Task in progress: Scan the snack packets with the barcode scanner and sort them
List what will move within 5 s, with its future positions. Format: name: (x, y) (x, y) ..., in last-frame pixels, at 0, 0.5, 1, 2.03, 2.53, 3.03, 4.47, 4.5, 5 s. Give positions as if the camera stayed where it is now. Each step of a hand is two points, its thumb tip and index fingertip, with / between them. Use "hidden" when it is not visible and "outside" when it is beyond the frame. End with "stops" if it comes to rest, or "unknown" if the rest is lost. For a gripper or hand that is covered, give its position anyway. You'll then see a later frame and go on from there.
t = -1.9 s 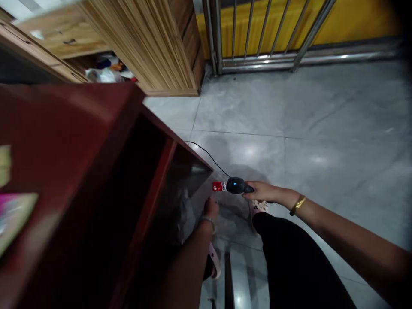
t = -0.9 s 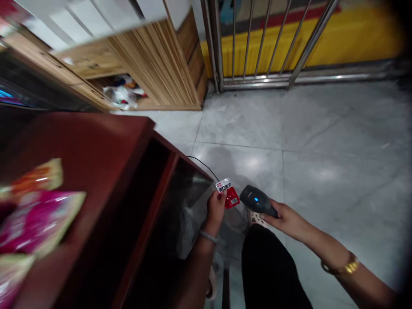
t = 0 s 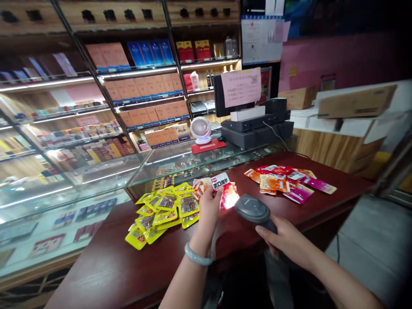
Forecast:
handheld barcode scanner: (254, 211) (253, 191) (294, 198) (281, 199) (279, 179) (270, 188) (290, 198) (292, 198) (299, 198)
red and white snack packet: (225, 191) (210, 178) (236, 202) stops
orange snack packet: (274, 184) (274, 184) (275, 180) (264, 180) (256, 184) (231, 198) hidden hidden hidden
left hand: (224, 187)/(223, 191) (222, 177)/(216, 170) (271, 184)/(266, 178) (265, 180)/(253, 180) (259, 184)/(252, 179) (235, 176)/(232, 170) (258, 178)/(249, 178) (265, 178)/(254, 180) (273, 188)/(261, 184)
right hand: (254, 225)/(254, 226) (253, 202)/(254, 202) (293, 206)/(292, 208) (280, 208)/(277, 205) (279, 188)/(278, 190) (272, 197)/(270, 195) (289, 207)/(286, 205) (291, 207)/(288, 206) (298, 207)/(296, 207)

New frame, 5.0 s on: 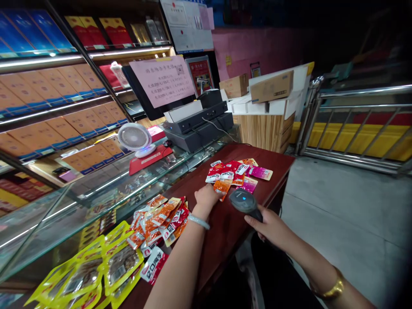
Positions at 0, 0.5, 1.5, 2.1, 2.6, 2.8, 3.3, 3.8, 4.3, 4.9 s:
handheld barcode scanner: (244, 203) (219, 205) (246, 212) (260, 199) (224, 207) (225, 204) (235, 192) (234, 194) (235, 197) (223, 218)
orange snack packet: (222, 187) (202, 208) (163, 218) (163, 218) hidden hidden hidden hidden hidden hidden
pink snack packet: (247, 185) (247, 185) (247, 185) (236, 204) (187, 217) (183, 221) (180, 223) (177, 226) stops
red and white snack packet: hidden hidden hidden hidden (217, 165) (217, 165) (217, 165) (219, 179) (211, 189) hidden
left hand: (224, 193)/(213, 191) (201, 218)/(194, 211) (229, 200)/(228, 195) (231, 207)/(224, 201) (179, 216)/(172, 214) (182, 198)/(173, 193) (222, 168)/(216, 164) (219, 188)/(217, 187) (203, 187)/(208, 185) unknown
right hand: (244, 216)/(244, 212) (219, 220)/(221, 213) (246, 226)/(246, 220) (259, 213)/(260, 213) (226, 224)/(227, 219) (226, 219)/(227, 216) (236, 205)/(234, 200) (235, 206)/(236, 204) (235, 213)/(237, 212) (224, 237)/(226, 231)

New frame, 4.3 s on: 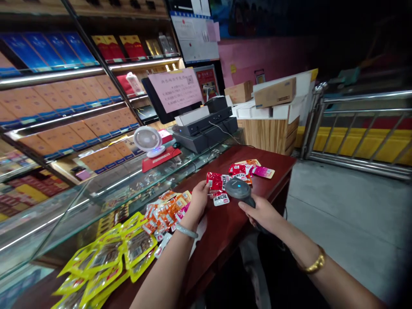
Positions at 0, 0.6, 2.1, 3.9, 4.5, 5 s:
handheld barcode scanner: (238, 190) (227, 207) (223, 204) hidden (255, 187) (229, 188)
red and white snack packet: (240, 177) (240, 177) (240, 177) (240, 177) (239, 175) (212, 195)
right hand: (238, 203)/(240, 202) (228, 221)/(229, 219) (222, 217)/(225, 217) unknown

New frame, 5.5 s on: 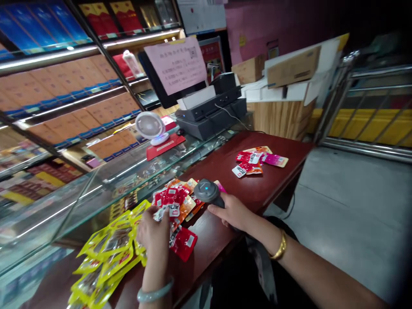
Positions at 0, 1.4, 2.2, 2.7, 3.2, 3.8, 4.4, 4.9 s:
handheld barcode scanner: hidden (239, 187) (216, 197) (197, 195) (213, 187) (259, 171) (245, 177) (222, 189)
red and white snack packet: (241, 169) (216, 186) (189, 198) (188, 204) (169, 206) (155, 217) stops
red and white snack packet: (248, 158) (248, 158) (248, 158) (248, 158) (248, 158) (241, 160) (228, 166) (197, 185)
left hand: (168, 206)/(159, 207) (213, 186)/(213, 192) (190, 202)/(191, 204) (177, 207)/(192, 210) (161, 213)/(178, 198) (243, 163)/(231, 159) (230, 171)/(221, 166) (203, 185)/(194, 180)

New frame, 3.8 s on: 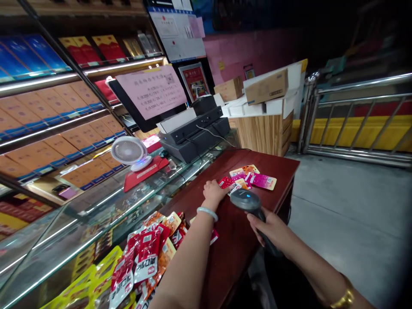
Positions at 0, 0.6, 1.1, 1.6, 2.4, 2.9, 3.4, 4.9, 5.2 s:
handheld barcode scanner: (247, 202) (230, 212) (204, 235) (233, 222) (257, 199) (241, 214) (255, 203) (283, 196) (282, 198)
red and white snack packet: (229, 184) (212, 197) (172, 233) (131, 256) (131, 256) (131, 256) hidden hidden hidden
orange snack packet: (241, 185) (241, 185) (241, 185) (241, 185) (243, 199) (219, 209) (194, 209) stops
left hand: (230, 187)/(218, 183) (216, 201)/(206, 195) (183, 226)/(173, 220) (150, 233)/(134, 228) (235, 197)/(230, 192) (208, 209)/(202, 204) (238, 181)/(227, 182) (259, 178)/(257, 169) (257, 188)/(249, 179)
right hand: (246, 213)/(247, 216) (230, 230)/(235, 231) (204, 259)/(211, 253) (235, 241)/(236, 236) (256, 213)/(257, 215) (241, 230)/(243, 230) (256, 217)/(256, 215) (281, 208)/(283, 212) (281, 211)/(282, 213)

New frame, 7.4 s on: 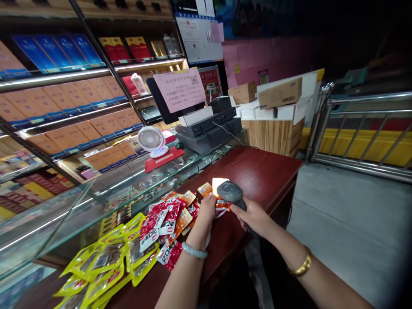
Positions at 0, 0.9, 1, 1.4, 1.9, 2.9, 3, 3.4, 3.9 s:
handheld barcode scanner: (230, 193) (246, 194) (246, 197) (242, 198) (242, 193) (233, 184) (232, 181) (235, 183) (235, 187)
pink snack packet: hidden (223, 193) (225, 194) (222, 192) (225, 183) (216, 182) (216, 182) (220, 182) (225, 180)
right hand: (230, 205)/(232, 207) (245, 206)/(250, 208) (244, 207)/(248, 209) (240, 209)/(244, 210) (239, 202)/(244, 206) (232, 193)/(235, 197) (230, 190)/(235, 195) (234, 191)/(238, 196) (235, 196)/(237, 199)

